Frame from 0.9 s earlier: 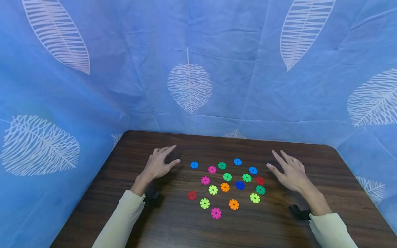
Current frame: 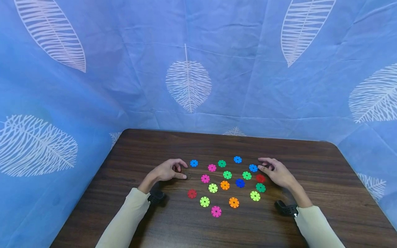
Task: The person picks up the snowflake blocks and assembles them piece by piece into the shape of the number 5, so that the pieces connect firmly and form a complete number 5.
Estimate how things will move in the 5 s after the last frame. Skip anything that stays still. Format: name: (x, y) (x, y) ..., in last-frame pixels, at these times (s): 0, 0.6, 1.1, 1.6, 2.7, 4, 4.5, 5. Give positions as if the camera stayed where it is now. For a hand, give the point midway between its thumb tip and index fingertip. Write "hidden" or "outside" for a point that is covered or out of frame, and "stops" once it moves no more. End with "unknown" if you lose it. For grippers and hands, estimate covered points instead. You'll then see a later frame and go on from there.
brown snowflake block: (185, 174) (185, 174) (185, 175) (185, 174) (203, 164) (211, 165) stops
light blue snowflake block: (253, 168) (253, 168) (254, 168) (255, 166) (231, 162) (219, 164) (217, 166) (217, 167)
left hand: (191, 173) (193, 177) (191, 176) (190, 172) (209, 161) (215, 161) stops
right hand: (263, 163) (258, 167) (259, 168) (261, 165) (239, 162) (226, 166) (226, 169) (225, 171)

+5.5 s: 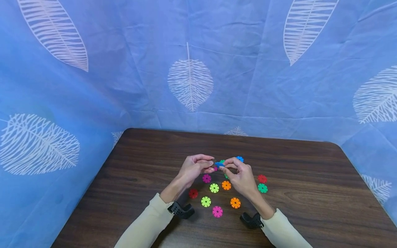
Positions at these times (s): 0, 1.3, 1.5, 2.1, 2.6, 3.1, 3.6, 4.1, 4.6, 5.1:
brown snowflake block: (213, 164) (196, 163) (193, 165) (189, 168) (189, 169) (188, 169) (187, 169) (191, 171) (197, 170) (204, 169)
light blue snowflake block: (219, 165) (199, 169) (196, 171) (190, 175) (189, 176) (188, 175) (187, 175) (190, 176) (196, 176) (202, 175)
pink snowflake block: (207, 178) (207, 178) (207, 178) (207, 178) (207, 178) (207, 178) (208, 178) (209, 175) (211, 164) (210, 161)
left hand: (218, 161) (200, 161) (198, 163) (195, 167) (195, 166) (195, 165) (194, 164) (201, 166) (207, 167) (210, 170)
right hand: (226, 168) (217, 173) (215, 175) (212, 175) (212, 177) (212, 178) (214, 178) (215, 174) (217, 162) (217, 160)

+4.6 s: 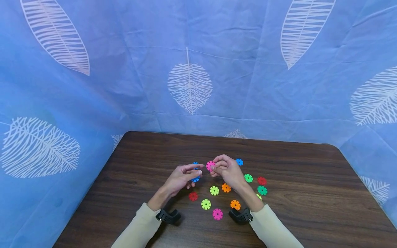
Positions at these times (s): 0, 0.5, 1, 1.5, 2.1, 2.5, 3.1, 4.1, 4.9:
brown snowflake block: (197, 172) (203, 171) (204, 172) (205, 172) (205, 173) (206, 173) (205, 172) (203, 172) (194, 173)
pink snowflake block: (210, 166) (210, 163) (209, 163) (208, 164) (208, 166) (209, 165) (208, 164) (206, 166) (197, 167)
left hand: (206, 169) (210, 172) (212, 174) (212, 175) (212, 174) (213, 173) (213, 171) (212, 168) (202, 168)

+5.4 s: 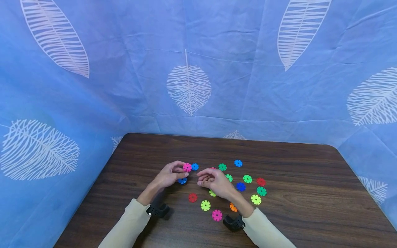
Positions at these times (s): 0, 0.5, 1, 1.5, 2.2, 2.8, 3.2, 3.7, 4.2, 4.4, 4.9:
brown snowflake block: (185, 174) (182, 175) (182, 175) (182, 175) (183, 174) (188, 173) (191, 173) (195, 175) (198, 177) stops
light blue snowflake block: (182, 180) (180, 181) (180, 181) (180, 182) (181, 180) (186, 179) (189, 179) (193, 182) (194, 184) stops
pink snowflake block: (187, 167) (183, 168) (183, 168) (183, 168) (184, 167) (189, 166) (193, 166) (197, 169) (201, 171) stops
red snowflake block: (193, 198) (193, 198) (193, 198) (193, 197) (195, 192) (202, 181) (208, 168) (208, 164) stops
left hand: (192, 170) (188, 171) (188, 171) (188, 170) (190, 168) (195, 166) (198, 166) (203, 170) (207, 174) stops
right hand: (202, 180) (197, 189) (195, 196) (195, 198) (198, 193) (206, 179) (212, 166) (213, 163) (212, 164) (212, 164) (210, 161)

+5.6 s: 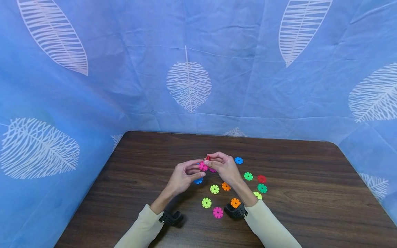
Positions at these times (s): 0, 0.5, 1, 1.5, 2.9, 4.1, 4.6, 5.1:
brown snowflake block: (201, 174) (201, 173) (200, 175) (194, 175) (187, 180) (190, 182) (191, 182) (193, 182)
light blue snowflake block: (198, 180) (199, 180) (198, 182) (193, 182) (186, 187) (189, 188) stops
pink snowflake block: (203, 166) (203, 166) (202, 168) (196, 167) (188, 174) (190, 175) (192, 175) (194, 176)
red snowflake block: (208, 159) (207, 159) (206, 160) (199, 160) (189, 166) (192, 168) (193, 167) (195, 168)
left hand: (209, 167) (208, 168) (208, 169) (201, 168) (195, 171) (198, 172) (200, 172) (202, 173)
right hand: (210, 159) (209, 159) (208, 159) (210, 157) (199, 163) (204, 166) (205, 158) (205, 158)

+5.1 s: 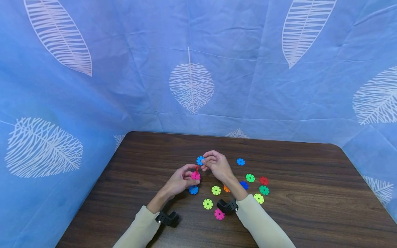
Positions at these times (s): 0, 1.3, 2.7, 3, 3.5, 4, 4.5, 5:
light blue snowflake block: (194, 189) (194, 190) (195, 191) (195, 191) (195, 189) (196, 189) (199, 190) (202, 190)
light blue snowflake block: (200, 161) (199, 164) (199, 165) (198, 165) (198, 164) (193, 163) (190, 165) (188, 168)
left hand: (204, 174) (205, 172) (205, 171) (205, 170) (205, 169) (199, 164) (198, 165) (196, 169)
right hand: (207, 158) (207, 163) (205, 164) (205, 164) (206, 162) (214, 161) (220, 166) (219, 168)

